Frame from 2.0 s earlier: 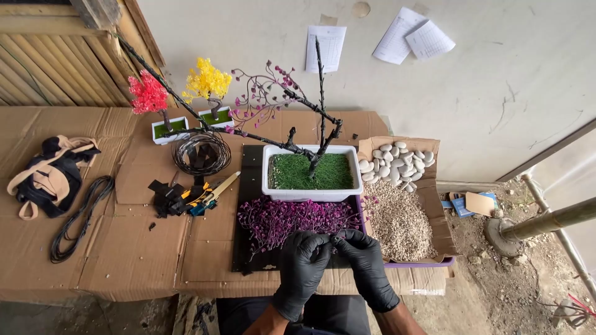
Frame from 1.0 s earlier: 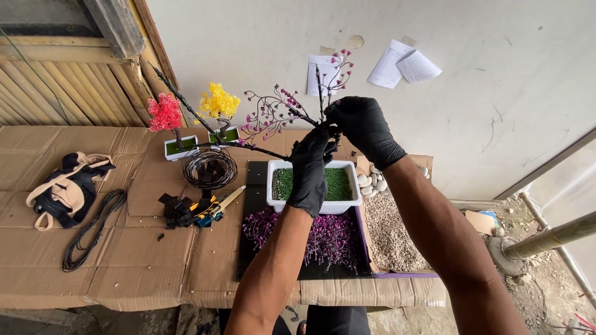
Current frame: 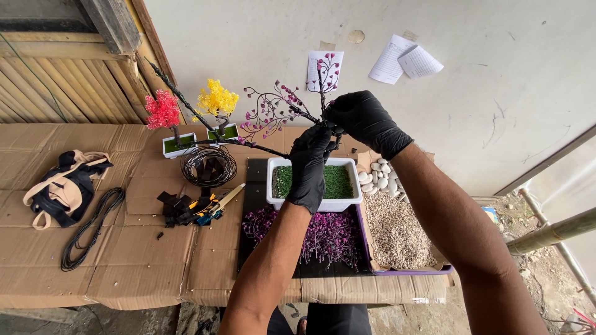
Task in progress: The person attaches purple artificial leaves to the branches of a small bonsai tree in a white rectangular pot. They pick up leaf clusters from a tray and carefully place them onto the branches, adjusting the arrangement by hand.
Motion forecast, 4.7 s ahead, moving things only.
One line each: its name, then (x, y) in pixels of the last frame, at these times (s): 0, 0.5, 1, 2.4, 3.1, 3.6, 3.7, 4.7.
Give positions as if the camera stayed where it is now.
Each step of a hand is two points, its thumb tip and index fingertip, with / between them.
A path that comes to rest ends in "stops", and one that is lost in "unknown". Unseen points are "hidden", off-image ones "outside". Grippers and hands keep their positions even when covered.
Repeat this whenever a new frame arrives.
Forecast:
left hand: (321, 137)/(330, 124) (323, 134)/(326, 124) (326, 132)/(325, 126) (328, 135)/(321, 127) (329, 131)/(323, 126) (329, 144)/(328, 137) (324, 156)/(322, 146) (265, 244)/(257, 236)
right hand: (326, 113)/(328, 114) (324, 115)/(326, 115) (326, 120)/(328, 115) (322, 121)/(324, 118) (323, 117)/(326, 118) (324, 120)/(326, 119) (333, 120)/(337, 117) (307, 266)/(310, 252)

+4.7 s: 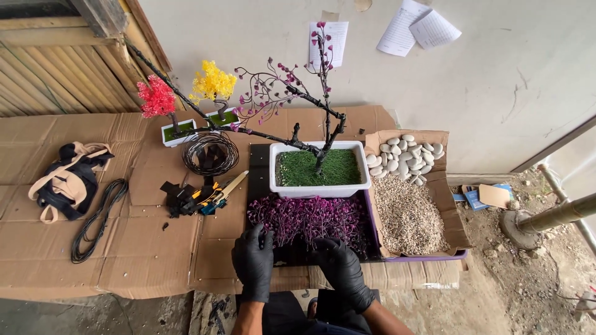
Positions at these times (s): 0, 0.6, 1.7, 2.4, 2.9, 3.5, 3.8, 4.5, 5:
purple artificial leaf sprig: hidden hidden hidden hidden hidden hidden hidden (318, 186) (331, 187)
left hand: (270, 233)/(262, 226) (263, 231)/(266, 232) (286, 233)/(284, 227) (278, 217)/(270, 210) (281, 220)/(274, 216) (288, 222)/(281, 217) (299, 232)/(289, 222) (352, 213)/(345, 204) (350, 222)/(347, 214)
right hand: (315, 254)/(317, 240) (315, 248)/(313, 236) (303, 240)/(304, 242) (312, 224)/(316, 216) (324, 224)/(320, 223) (321, 232)/(322, 227) (342, 220)/(343, 218) (355, 214)/(361, 215) (358, 231)/(361, 227)

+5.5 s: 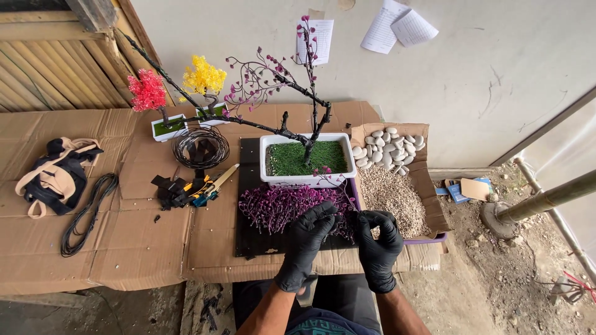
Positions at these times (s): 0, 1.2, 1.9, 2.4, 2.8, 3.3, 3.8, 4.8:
purple artificial leaf sprig: (333, 184) (269, 97) (267, 97) stops
left hand: (331, 219)/(331, 204) (317, 111)/(322, 112) (314, 112)/(326, 112) (298, 113)/(304, 106) (305, 113)/(313, 102) (308, 112)/(315, 102) (312, 112)/(319, 100) (313, 108)/(320, 96)
right hand: (362, 216)/(363, 218) (327, 117)/(328, 112) (324, 121)/(326, 115) (329, 109)/(337, 90) (318, 105)/(325, 93) (321, 105)/(324, 94) stops

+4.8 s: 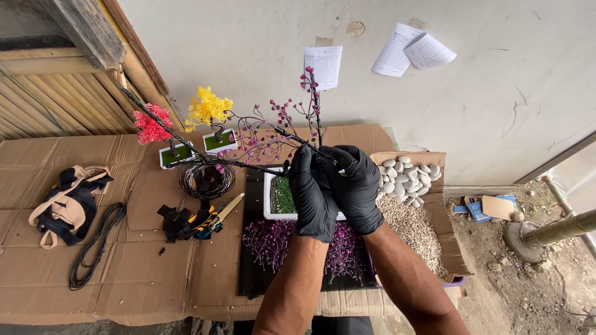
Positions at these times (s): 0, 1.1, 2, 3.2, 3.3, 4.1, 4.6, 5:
left hand: (313, 158)/(321, 143) (310, 167)/(316, 153) (281, 164)/(272, 153) (291, 163)/(283, 156) (291, 163)/(284, 157) (289, 168)/(281, 158) (284, 169)/(279, 160) (270, 159)/(272, 155)
right hand: (323, 157)/(325, 148) (321, 156)/(327, 142) (296, 139)/(314, 149) (307, 140)/(311, 137) (306, 141)/(309, 138) (300, 144)/(310, 144) (324, 232)/(328, 228) (352, 290)/(352, 288)

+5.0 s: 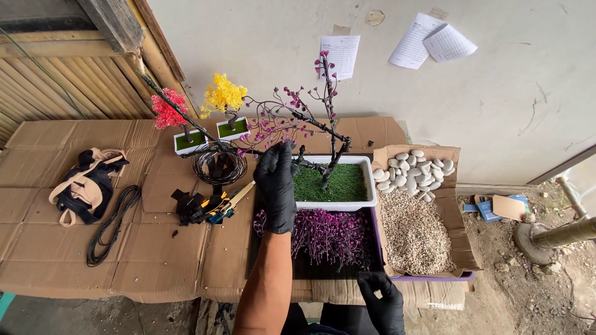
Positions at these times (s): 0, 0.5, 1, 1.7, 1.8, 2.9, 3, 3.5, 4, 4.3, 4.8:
purple artificial leaf sprig: hidden hidden hidden hidden hidden (324, 229) (326, 234) (315, 236) (335, 189) (342, 196) (339, 186)
left hand: (287, 148)/(288, 144) (275, 166)/(270, 159) (266, 245)/(265, 238) (292, 255)/(290, 247) (293, 253)/(289, 244) (334, 231)/(332, 221) (335, 234)/(332, 226) (326, 237)/(318, 233) (324, 228)/(323, 219) (318, 227)/(318, 219) (316, 205)/(313, 199)
right hand: (360, 281)/(361, 279) (348, 274)/(348, 268) (331, 283)/(331, 277) (326, 254)/(325, 248) (329, 255)/(327, 249) (340, 228)/(339, 230) (335, 232)/(336, 234) (329, 241)/(330, 236) (313, 218)/(318, 219) (312, 225)/(318, 223) (312, 196)/(318, 189)

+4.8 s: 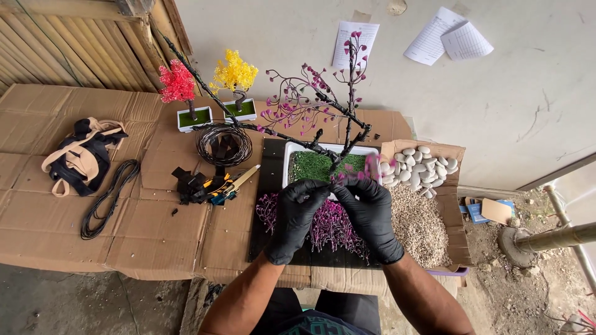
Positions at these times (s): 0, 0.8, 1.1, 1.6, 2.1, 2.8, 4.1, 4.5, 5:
purple artificial leaf sprig: (359, 172) (371, 133) (360, 125) (360, 119) (355, 120) (345, 117) (323, 123) (325, 134) (315, 124)
left hand: (334, 189)/(331, 183) (319, 151)/(311, 140) (321, 138)/(312, 126) (324, 135)/(317, 129) stops
right hand: (330, 180)/(338, 174) (330, 138)/(338, 138) (330, 131)/(337, 135) (328, 130)/(334, 133) (327, 129)/(334, 132) (323, 127)/(325, 126) (327, 127)/(327, 129) (320, 132)/(321, 130) (314, 131)/(324, 127)

